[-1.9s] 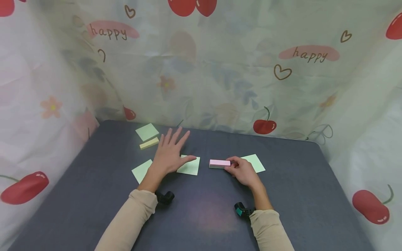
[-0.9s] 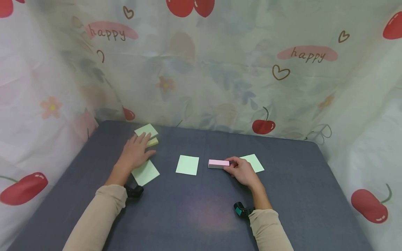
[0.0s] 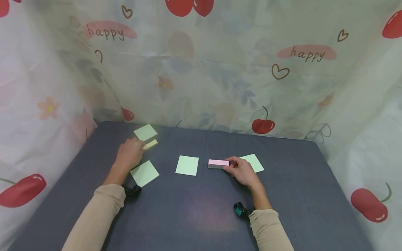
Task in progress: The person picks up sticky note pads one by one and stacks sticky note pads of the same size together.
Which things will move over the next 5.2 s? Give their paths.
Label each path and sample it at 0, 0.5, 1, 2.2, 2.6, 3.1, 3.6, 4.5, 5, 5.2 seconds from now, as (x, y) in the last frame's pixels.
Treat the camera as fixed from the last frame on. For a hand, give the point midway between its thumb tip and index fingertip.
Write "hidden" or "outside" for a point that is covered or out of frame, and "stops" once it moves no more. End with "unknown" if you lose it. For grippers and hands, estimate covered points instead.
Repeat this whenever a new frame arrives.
narrow yellow sticky note pad: (150, 145) (151, 144) (160, 138) (210, 140) (218, 147) (219, 152) (219, 152) (220, 151) (220, 154) (219, 156)
left hand: (147, 149) (146, 145) (155, 139) (203, 141) (211, 147) (212, 151) (213, 153) (215, 152) (215, 157) (215, 157)
right hand: (223, 164) (224, 164) (223, 164) (224, 164) (224, 164) (226, 155) stops

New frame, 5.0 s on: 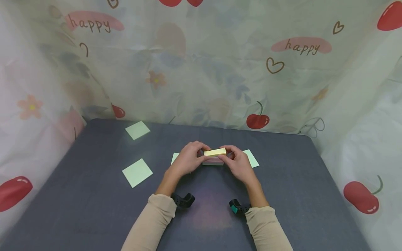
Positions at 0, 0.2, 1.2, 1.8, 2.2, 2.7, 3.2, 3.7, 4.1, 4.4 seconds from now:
left hand: (210, 154) (210, 155) (209, 158) (207, 158) (206, 158) (206, 157) (192, 154) (178, 154) (176, 156) (176, 157)
right hand: (219, 152) (219, 151) (218, 156) (218, 158) (218, 159) (219, 158) (218, 154) (192, 158) (184, 160) (184, 161)

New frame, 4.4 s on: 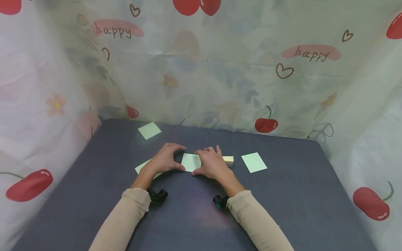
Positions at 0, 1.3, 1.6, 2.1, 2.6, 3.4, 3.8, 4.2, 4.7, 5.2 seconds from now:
square green sticky note pad: (192, 162) (188, 164) (191, 159) (199, 152) (208, 147) stops
left hand: (186, 157) (185, 159) (187, 157) (193, 152) (198, 148) (204, 149) (204, 152) stops
right hand: (193, 161) (190, 155) (194, 150) (205, 145) (213, 146) (214, 144) (210, 147) (210, 150) (209, 149) (211, 146)

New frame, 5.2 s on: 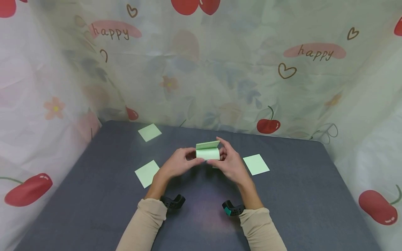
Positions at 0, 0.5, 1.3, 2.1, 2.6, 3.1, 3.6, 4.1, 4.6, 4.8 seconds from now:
square green sticky note pad: (208, 151) (203, 149) (195, 144) (184, 158) stops
left hand: (204, 156) (198, 150) (189, 145) (178, 156) stops
right hand: (212, 149) (205, 153) (202, 143) (189, 161) (190, 163) (191, 160) (188, 150) (193, 148) (209, 148) (219, 149)

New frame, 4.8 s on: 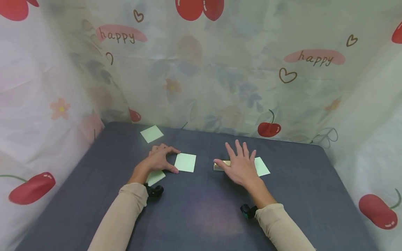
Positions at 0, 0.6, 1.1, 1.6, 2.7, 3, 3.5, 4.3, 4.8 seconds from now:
square green sticky note pad: (261, 167) (261, 167) (261, 167) (254, 167) (256, 171) (259, 168) (253, 158) (229, 152) (215, 151)
right hand: (220, 150) (243, 156) (247, 160) (250, 163) (256, 162) (259, 159) (255, 149) (231, 143) (218, 142)

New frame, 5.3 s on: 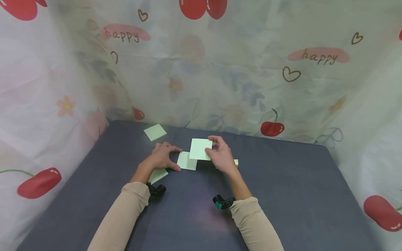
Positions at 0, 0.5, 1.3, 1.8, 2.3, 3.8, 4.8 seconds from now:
square green sticky note pad: (201, 149) (194, 153) (192, 154) (192, 154) (189, 153) (186, 152) (186, 159)
left hand: (182, 158) (182, 158) (186, 152) (188, 151) (186, 152) (181, 150) (182, 157)
right hand: (207, 142) (200, 145) (200, 146) (199, 147) (194, 150) (192, 150) (193, 157)

